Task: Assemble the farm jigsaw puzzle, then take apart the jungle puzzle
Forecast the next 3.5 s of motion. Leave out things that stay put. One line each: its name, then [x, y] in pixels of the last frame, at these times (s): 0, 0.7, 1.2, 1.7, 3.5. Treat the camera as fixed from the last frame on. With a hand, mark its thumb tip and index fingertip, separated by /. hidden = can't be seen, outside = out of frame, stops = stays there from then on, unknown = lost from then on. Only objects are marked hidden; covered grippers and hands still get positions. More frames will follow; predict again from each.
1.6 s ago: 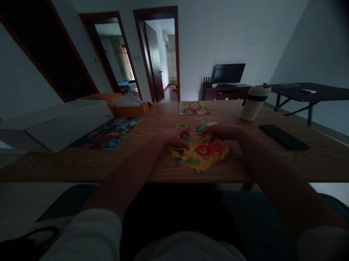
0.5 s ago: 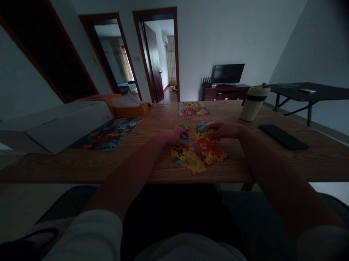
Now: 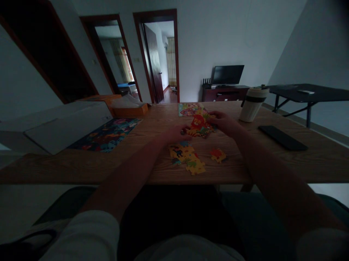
left hand: [193, 139]/[191, 131] [193, 128]/[191, 131] [193, 129]/[190, 132] [193, 130]/[190, 132] [192, 116]/[186, 109]
right hand: [204, 119]/[205, 116] [197, 127]/[199, 127] [198, 129]/[200, 128] [198, 125]/[199, 124] [188, 94]/[159, 105]

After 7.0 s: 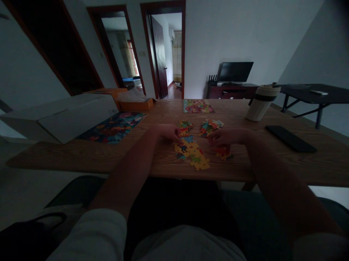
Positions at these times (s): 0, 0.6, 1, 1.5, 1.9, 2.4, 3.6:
yellow and blue jungle jigsaw section: [191, 154] [191, 154] [191, 152] [192, 152] [193, 147] [195, 136] [198, 125]
left hand: [181, 143]/[177, 138] [183, 134]/[182, 133] [182, 145]/[177, 139] [184, 147]/[178, 141] [188, 138]/[186, 133] [191, 123]/[188, 121] [195, 124]/[193, 119]
right hand: [207, 148]/[212, 148] [201, 149]/[206, 148] [201, 147]/[208, 147] [201, 147]/[207, 147] [202, 139]/[201, 141] [197, 133]/[194, 132] [201, 122]/[200, 123]

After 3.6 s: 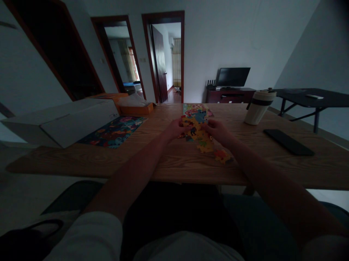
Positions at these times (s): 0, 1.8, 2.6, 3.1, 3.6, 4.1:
yellow and blue jungle jigsaw section: [197, 129] [204, 126] [201, 138] [204, 131] hidden hidden
left hand: [194, 128]/[192, 123] [190, 123]/[189, 119] [188, 119]/[187, 119] [187, 119]/[187, 119] [182, 115]/[183, 118] [194, 139]/[190, 129]
right hand: [200, 126]/[199, 127] [204, 119]/[203, 125] [201, 135]/[202, 139] [207, 122]/[208, 128] [213, 117]/[213, 119] unknown

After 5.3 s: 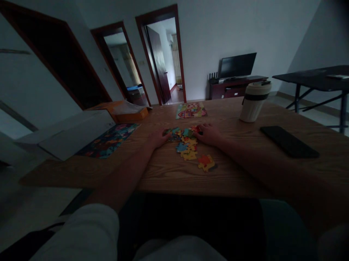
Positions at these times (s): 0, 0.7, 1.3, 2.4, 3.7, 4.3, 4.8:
pile of loose jigsaw pieces: [184, 136] [178, 136] [184, 136] [183, 136] [187, 140] [188, 139] [190, 139]
left hand: [171, 134]/[168, 130] [146, 128]/[148, 132] unknown
right hand: [192, 134]/[196, 130] [194, 135]/[192, 130] [202, 137]/[199, 129] [185, 141]/[186, 126] [193, 148]/[188, 132] [193, 135]/[190, 127] [202, 125]/[200, 125]

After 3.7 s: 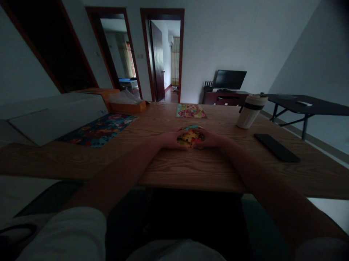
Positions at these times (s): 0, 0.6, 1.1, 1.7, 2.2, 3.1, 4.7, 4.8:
pile of loose jigsaw pieces: [190, 137] [191, 136] [194, 137] [191, 135] [185, 132] [187, 133] [184, 132] [184, 131]
left hand: [187, 150]/[188, 131] [185, 145]/[188, 134] [193, 149]/[197, 132] [190, 145]/[191, 133] [198, 146]/[199, 139] [186, 139]/[186, 127] [173, 139]/[174, 133] [173, 139]/[175, 133]
right hand: [194, 146]/[191, 130] [196, 133]/[193, 125] [204, 125]/[202, 125] [201, 130]/[201, 126] unknown

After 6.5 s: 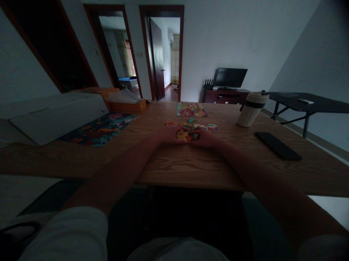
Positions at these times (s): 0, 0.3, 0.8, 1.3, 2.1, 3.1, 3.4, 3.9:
orange and yellow jigsaw piece: hidden [185, 145] [189, 144] [202, 149] [203, 150] [206, 149] [210, 148] [213, 151]
red jigsaw piece: [171, 124] [171, 124] [169, 124] [167, 125] [192, 143] [194, 146] [191, 145] [189, 146]
left hand: [185, 143]/[187, 130] [179, 144]/[183, 139] [164, 129]/[163, 122] [172, 129]/[170, 123] [190, 149]/[192, 143] [195, 152]/[197, 145] [185, 149]/[192, 148] [175, 130]/[173, 122]
right hand: [189, 143]/[187, 136] [187, 151]/[186, 144] [194, 153]/[193, 143] [207, 156]/[204, 147] [209, 157]/[207, 149] [209, 157]/[207, 146] [213, 156]/[210, 146] [210, 146]/[210, 142]

